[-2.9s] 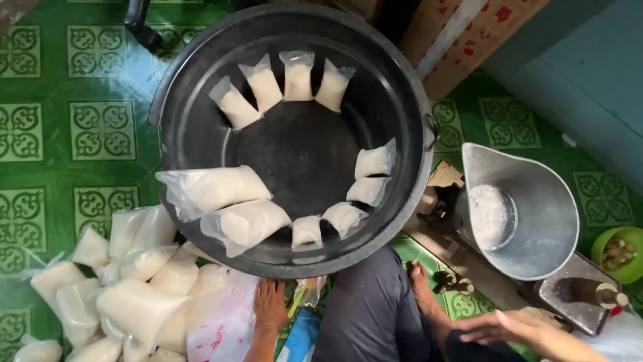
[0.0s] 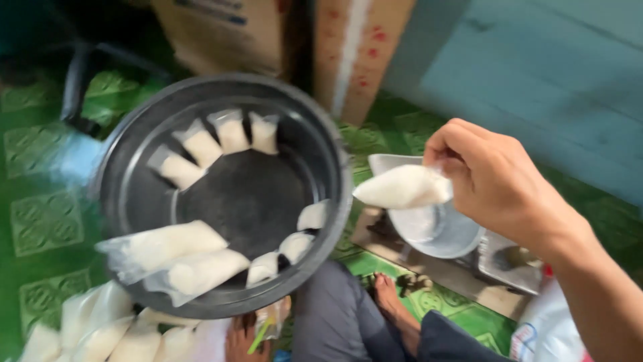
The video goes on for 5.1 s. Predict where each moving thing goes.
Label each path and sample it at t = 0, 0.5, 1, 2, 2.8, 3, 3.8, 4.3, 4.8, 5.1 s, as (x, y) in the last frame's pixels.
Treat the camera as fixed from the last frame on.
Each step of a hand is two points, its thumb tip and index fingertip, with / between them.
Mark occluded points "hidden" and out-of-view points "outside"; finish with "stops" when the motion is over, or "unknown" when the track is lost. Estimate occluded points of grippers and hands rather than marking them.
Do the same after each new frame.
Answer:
small clear plastic bag of sugar: (404, 188) (597, 263) (630, 324) (529, 342) (507, 331) (502, 332) (499, 352) outside (495, 355) (473, 317)
right hand: (449, 168)/(436, 164) (634, 245)/(619, 239) (630, 300)/(624, 295) (569, 328)/(566, 321) (535, 316)/(533, 311) (533, 307)/(527, 309) (481, 301)/(523, 317) (477, 320)/(524, 328) (564, 342)/(517, 307) (496, 272)/(443, 249)

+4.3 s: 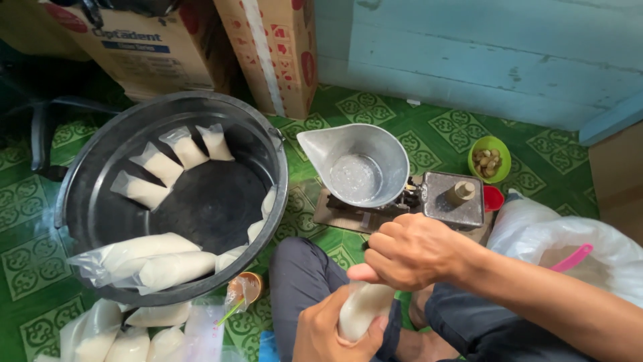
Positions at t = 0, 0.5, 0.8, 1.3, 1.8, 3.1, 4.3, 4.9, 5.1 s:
small clear plastic bag of sugar: (364, 308) (342, 285) (319, 257) (341, 237) (335, 285) (343, 283) (335, 342) (275, 290) (276, 293)
left hand: (381, 324)/(372, 293) (363, 296)/(350, 268) (344, 264)/(320, 242) (360, 290)/(307, 225) (364, 322)/(357, 279) (371, 290)/(347, 261) (358, 355)/(352, 324) (282, 302)/(274, 281) (273, 292)/(277, 288)
right hand: (349, 266)/(389, 263) (374, 259)/(364, 244) (366, 222)/(333, 215) (354, 250)/(325, 254) (351, 279)/(350, 283) (339, 272)/(345, 247) (337, 312)/(359, 306) (277, 285)/(299, 285) (273, 285)/(295, 284)

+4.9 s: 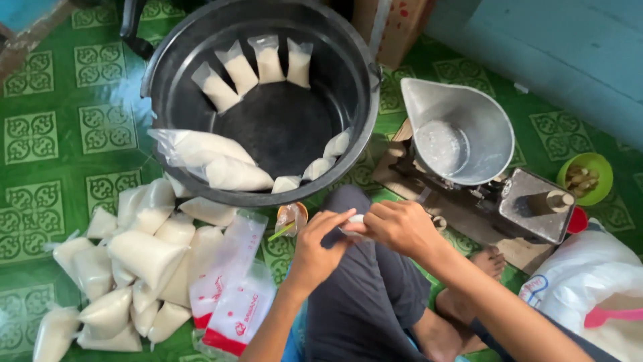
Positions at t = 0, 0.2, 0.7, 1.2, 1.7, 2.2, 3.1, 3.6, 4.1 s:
small clear plastic bag of sugar: (354, 224) (352, 228) (354, 226) (346, 229) (358, 228) (358, 231) (355, 232) (354, 232) (355, 241)
left hand: (356, 237)/(357, 215) (346, 226)/(354, 223) (347, 226)/(346, 223) (336, 223)/(338, 221) (345, 244)/(340, 220) (341, 242)/(334, 224) (329, 234)/(335, 230) (336, 232)/(336, 234) (338, 239)/(332, 242)
right hand: (358, 220)/(380, 227) (353, 219)/(371, 225) (367, 244)/(368, 220) (367, 225)/(367, 224) (363, 227)/(366, 226) (371, 231)/(378, 230) (363, 233)/(367, 234) (368, 235)/(374, 241) (358, 246)/(376, 247)

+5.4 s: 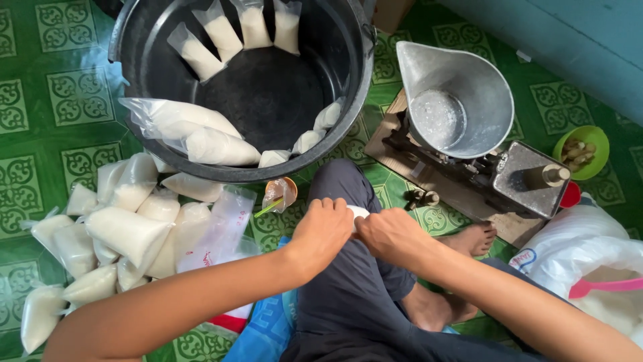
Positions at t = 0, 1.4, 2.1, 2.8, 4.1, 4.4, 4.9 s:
small clear plastic bag of sugar: (358, 216) (349, 225) (353, 217) (345, 219) (351, 230) stops
left hand: (335, 220)/(333, 223) (325, 229)/(327, 236) (329, 241)/(332, 230) (327, 228)/(328, 239) (338, 235)/(330, 253) (345, 233)/(347, 255) (347, 233)/(355, 254)
right hand: (362, 233)/(373, 235) (361, 222)/(373, 232) (358, 222)/(372, 232) (365, 223)/(369, 232) (361, 242)/(376, 248) (358, 234)/(371, 250) (363, 231)/(363, 249)

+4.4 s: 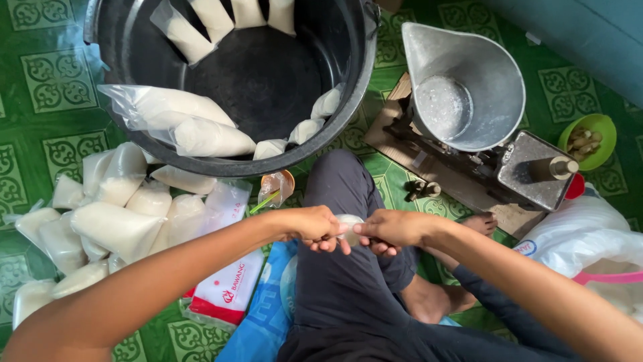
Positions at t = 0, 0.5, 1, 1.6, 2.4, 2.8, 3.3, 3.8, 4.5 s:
small clear plastic bag of sugar: (349, 228) (349, 229) (342, 226) (335, 233) (337, 231) (339, 222) (428, 197) (638, 318) (542, 341)
left hand: (342, 227)/(343, 249) (344, 228)/(351, 249) (339, 233)/(343, 256) (334, 248)/(336, 273) (339, 247)/(340, 270) (342, 229)/(338, 248) (408, 202)/(390, 203) (593, 315)/(569, 318) (484, 328)/(480, 321)
right hand: (355, 228)/(368, 244) (360, 225)/(360, 245) (357, 230)/(352, 252) (348, 249)/(342, 272) (350, 246)/(345, 265) (351, 240)/(347, 249) (398, 229)/(411, 235) (475, 291)/(462, 308) (538, 294)/(534, 303)

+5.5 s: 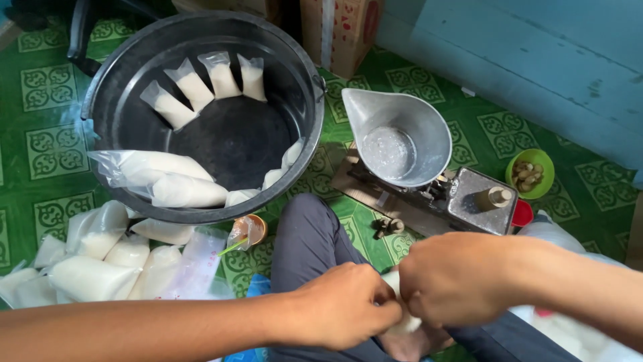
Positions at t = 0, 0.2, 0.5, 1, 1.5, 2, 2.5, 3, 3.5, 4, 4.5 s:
small clear plastic bag of sugar: (401, 304) (382, 280) (316, 182) (437, 318) (327, 234) (324, 255) (325, 255) (323, 254) (325, 258) (322, 261) (318, 260)
left hand: (390, 314)/(372, 331) (377, 278)/(355, 295) (356, 241)/(342, 239) (379, 320)/(358, 324) (324, 243)/(311, 254) (317, 249)/(325, 264) (327, 256)/(331, 253) (320, 248)/(302, 225) (328, 254)/(325, 254) (325, 260)/(314, 254) (324, 259)/(309, 251)
right hand: (421, 316)/(442, 320) (399, 276)/(419, 301) (355, 254)/(362, 264) (364, 279)/(362, 277) (334, 242)/(347, 249) (338, 243)/(337, 261) (342, 248)/(333, 255) (330, 250)/(335, 234) (326, 251)/(331, 244) (327, 250)/(326, 246) (329, 253)/(321, 253)

